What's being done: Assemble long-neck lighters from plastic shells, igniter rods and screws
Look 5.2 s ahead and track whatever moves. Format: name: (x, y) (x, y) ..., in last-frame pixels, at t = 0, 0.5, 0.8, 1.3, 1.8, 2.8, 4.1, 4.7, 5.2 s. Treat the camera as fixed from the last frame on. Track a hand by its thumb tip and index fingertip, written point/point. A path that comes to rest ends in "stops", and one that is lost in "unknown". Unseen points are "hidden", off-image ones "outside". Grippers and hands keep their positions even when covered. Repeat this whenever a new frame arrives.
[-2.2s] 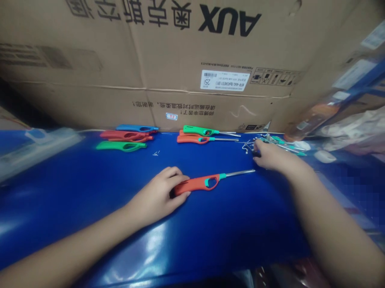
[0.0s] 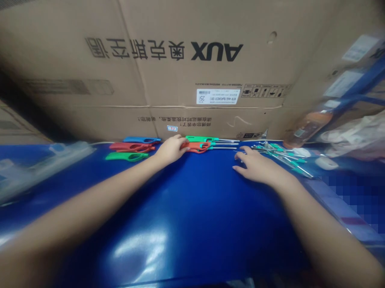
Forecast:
green plastic shell half: (126, 156) (126, 156) (126, 156) (126, 156) (126, 156) (156, 178) (194, 183) (197, 204) (195, 205)
green plastic shell half: (128, 158) (128, 158) (128, 158) (128, 158) (128, 158) (156, 180) (195, 188) stops
left hand: (188, 148)/(188, 144) (189, 151)/(187, 144) (189, 152)/(185, 148) (188, 151)/(184, 145) (184, 159)/(183, 152) (151, 184)/(150, 187) (183, 193)/(186, 178) (184, 192)/(186, 179) (186, 202)/(193, 192)
right hand: (235, 166)/(236, 162) (233, 167)/(235, 163) (232, 168)/(232, 164) (231, 168)/(232, 164) (225, 165)/(223, 165) (200, 205)/(197, 204) (211, 172)/(209, 173) (211, 193)/(217, 197) (208, 195)/(209, 195)

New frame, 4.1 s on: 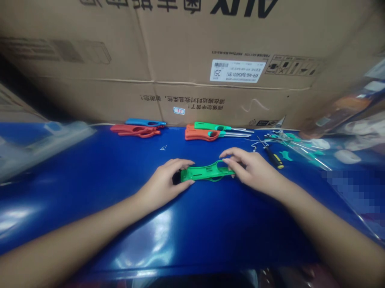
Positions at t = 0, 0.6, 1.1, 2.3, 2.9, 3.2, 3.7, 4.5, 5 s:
green plastic shell half: (206, 170) (208, 193) (206, 194) (208, 188) stops
left hand: (193, 181)/(195, 165) (193, 179)/(195, 166) (196, 190)/(204, 180) (194, 184)/(197, 186) stops
right hand: (225, 160)/(222, 161) (223, 182)/(229, 186) (219, 183)/(220, 184) (286, 142)/(284, 140) (293, 133)/(291, 132) (290, 141)/(292, 139) unknown

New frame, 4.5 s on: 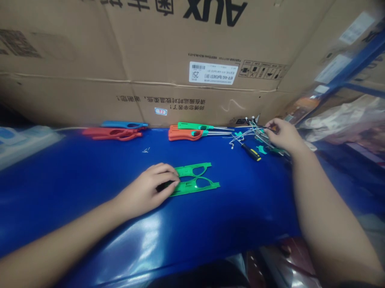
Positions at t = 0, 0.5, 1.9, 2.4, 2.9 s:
black igniter rod with white wires: (268, 128) (271, 124) (255, 127) (261, 125) (277, 103)
left hand: (177, 183)/(181, 185) (179, 182)/(183, 184) (246, 120)/(242, 122) unknown
right hand: (265, 131)/(265, 130) (266, 125)/(267, 124) (256, 130)/(255, 132) (265, 128)/(265, 131) (282, 109)/(281, 113)

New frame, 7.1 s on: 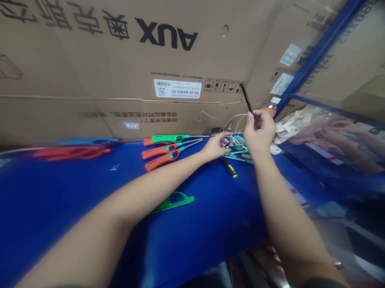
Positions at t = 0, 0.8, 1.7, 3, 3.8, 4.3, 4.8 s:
black igniter rod with white wires: (249, 105) (233, 120) (241, 111) (246, 97) (235, 111) (231, 121) (240, 117)
left hand: (232, 148)/(232, 135) (227, 141)/(226, 140) (226, 141)/(227, 140) (225, 145)/(230, 144) (223, 139)/(221, 136) (224, 136)/(223, 135) unknown
right hand: (251, 114)/(249, 119) (237, 126)/(238, 129) (242, 120)/(242, 124) (243, 111)/(241, 119) (234, 120)/(237, 125) unknown

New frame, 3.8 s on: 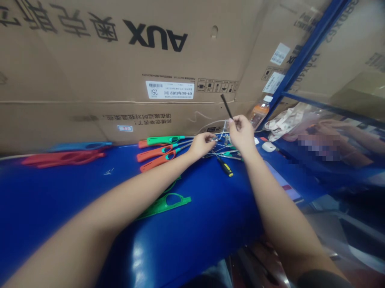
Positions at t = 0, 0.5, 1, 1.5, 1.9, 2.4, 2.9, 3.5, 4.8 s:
black igniter rod with white wires: (229, 110) (225, 120) (234, 116) (240, 112) (229, 113) (167, 164) (156, 202) (152, 210) (158, 213)
metal nozzle tube with teal collar: hidden hidden (229, 150) (231, 147) (225, 153) (215, 163) (202, 176) (200, 199) (195, 193)

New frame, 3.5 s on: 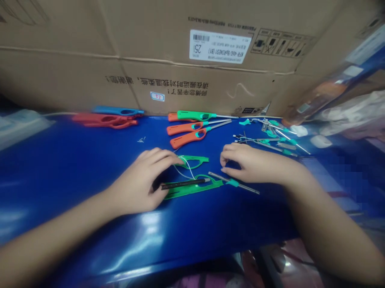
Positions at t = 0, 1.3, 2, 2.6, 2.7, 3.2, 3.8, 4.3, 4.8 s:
black igniter rod with white wires: (183, 183) (190, 187) (189, 176) (188, 177) (188, 176) (181, 181) (177, 161) (174, 171) (175, 173)
metal nozzle tube with teal collar: (233, 183) (230, 176) (230, 174) (228, 175) (228, 175) (218, 180) (223, 165) (215, 170) (214, 168)
left hand: (160, 185)/(183, 167) (189, 190)/(192, 187) (187, 179)/(190, 176) (188, 179)/(190, 176) (188, 180)/(190, 177) (192, 186)/(193, 179) (169, 160)/(170, 159) (180, 175)/(183, 163) (170, 164)/(168, 170)
right hand: (226, 169)/(227, 169) (225, 179)/(228, 181) (223, 179)/(225, 180) (221, 179)/(222, 180) (221, 179)/(222, 180) (205, 185)/(204, 185) (210, 167)/(209, 168) (203, 175)/(203, 175) (206, 174)/(206, 173)

